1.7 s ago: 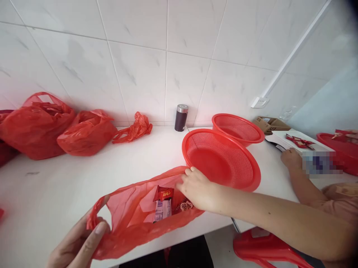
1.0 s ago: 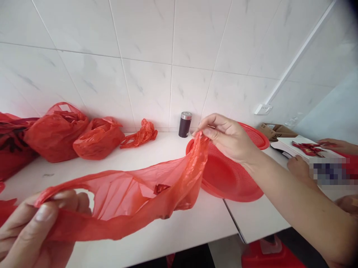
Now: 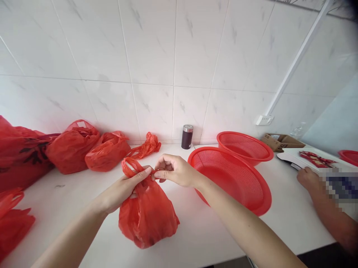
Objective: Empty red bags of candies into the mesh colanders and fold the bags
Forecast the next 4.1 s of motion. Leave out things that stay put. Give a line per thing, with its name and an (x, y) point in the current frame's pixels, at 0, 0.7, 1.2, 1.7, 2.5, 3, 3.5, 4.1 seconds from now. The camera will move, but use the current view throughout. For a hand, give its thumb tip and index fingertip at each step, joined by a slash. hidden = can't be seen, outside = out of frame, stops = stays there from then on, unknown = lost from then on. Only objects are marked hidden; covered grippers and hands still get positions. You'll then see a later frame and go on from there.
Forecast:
red plastic bag with candies: (148, 212) (156, 205) (149, 211) (137, 214) (146, 206) (146, 203) (145, 210) (133, 200)
left hand: (151, 169)/(149, 183) (139, 190)/(148, 187) (135, 191)/(142, 179) (116, 211)/(123, 213) (123, 207)/(135, 197) (123, 209)/(130, 205) (112, 221)/(116, 225) (126, 191)/(128, 190)
right hand: (154, 173)/(157, 170) (154, 174)/(147, 171) (163, 166)/(160, 168) (155, 180)/(153, 181) (161, 179)/(161, 182) (161, 174)/(157, 179) unknown

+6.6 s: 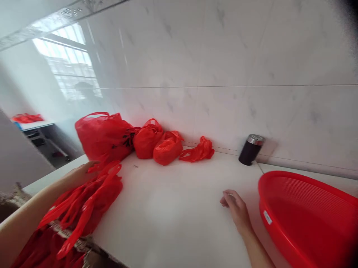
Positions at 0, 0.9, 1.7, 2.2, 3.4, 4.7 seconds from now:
thin red plastic bag: (199, 151) (201, 166) (214, 199) (199, 199) (199, 219) hidden
left hand: (103, 168)/(101, 163) (205, 149)/(203, 147) (221, 186)/(222, 174) (181, 188)/(178, 189) (190, 213)/(191, 209) unknown
right hand: (225, 193)/(224, 194) (230, 189)/(229, 182) (231, 195)/(229, 181) (237, 193)/(233, 185) (213, 237)/(214, 230) (293, 180)/(286, 174)

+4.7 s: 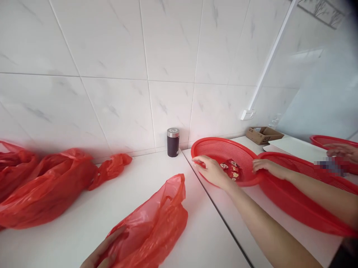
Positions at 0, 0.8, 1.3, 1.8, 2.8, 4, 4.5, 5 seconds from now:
red mesh colander: (227, 161) (216, 169) (215, 183) (227, 206) stops
handful of red wrapped candies: (230, 168) (230, 168) (217, 201) (205, 174) (175, 266) outside hidden hidden
right hand: (196, 166)/(192, 163) (208, 165)/(209, 158) (206, 208)/(199, 185) (198, 177)/(193, 170) (211, 206)/(210, 203) (209, 244)/(202, 221) (213, 235)/(198, 201) (199, 203)/(189, 181)

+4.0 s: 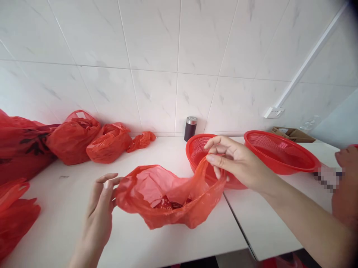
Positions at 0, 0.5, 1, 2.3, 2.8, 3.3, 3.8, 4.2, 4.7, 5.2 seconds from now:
thin red plastic bag: (171, 199) (173, 200) (156, 188) (128, 201) (129, 201) (130, 200) (135, 201) (150, 213) (158, 192) (152, 214)
handful of red wrapped candies: (169, 203) hidden hidden (135, 203) hidden hidden hidden hidden hidden hidden
left hand: (114, 181)/(119, 179) (121, 201)/(121, 200) (95, 167)/(93, 171) (82, 181)/(82, 178) unknown
right hand: (205, 160)/(203, 156) (208, 160)/(203, 148) (203, 145)/(199, 137) unknown

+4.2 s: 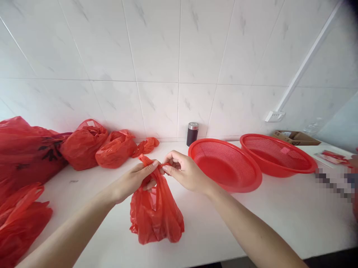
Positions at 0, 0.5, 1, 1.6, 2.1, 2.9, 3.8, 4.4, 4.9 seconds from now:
thin red plastic bag: (157, 210) (163, 192) (158, 213) (155, 208) (159, 202) (155, 204) (149, 203) (150, 203) (118, 209)
left hand: (158, 161)/(155, 180) (152, 180)/(159, 181) (148, 186)/(155, 182) (141, 190)/(145, 194) (142, 197)/(146, 195) (124, 202)/(125, 217) (150, 183)/(153, 184) (145, 188)/(144, 189) unknown
right hand: (165, 169)/(165, 169) (168, 162)/(161, 158) (176, 173)/(175, 181) (164, 186)/(162, 190) (175, 183)/(175, 187) (183, 179)/(180, 181) (164, 189)/(166, 178) (164, 193)/(162, 185) (164, 193)/(163, 191)

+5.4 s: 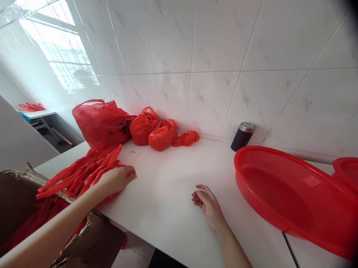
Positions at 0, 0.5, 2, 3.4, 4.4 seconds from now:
thin red plastic bag: (135, 180) (114, 174) stops
thin red plastic bag: (187, 138) (187, 138) (197, 181) (192, 188) (194, 206)
medium stuffed red plastic bag: (144, 127) (144, 127) (144, 127) hidden (168, 132)
right hand: (199, 190)/(196, 188) (197, 189)/(195, 189) (204, 181)/(217, 172) (203, 184)/(207, 176) (224, 205)/(221, 207)

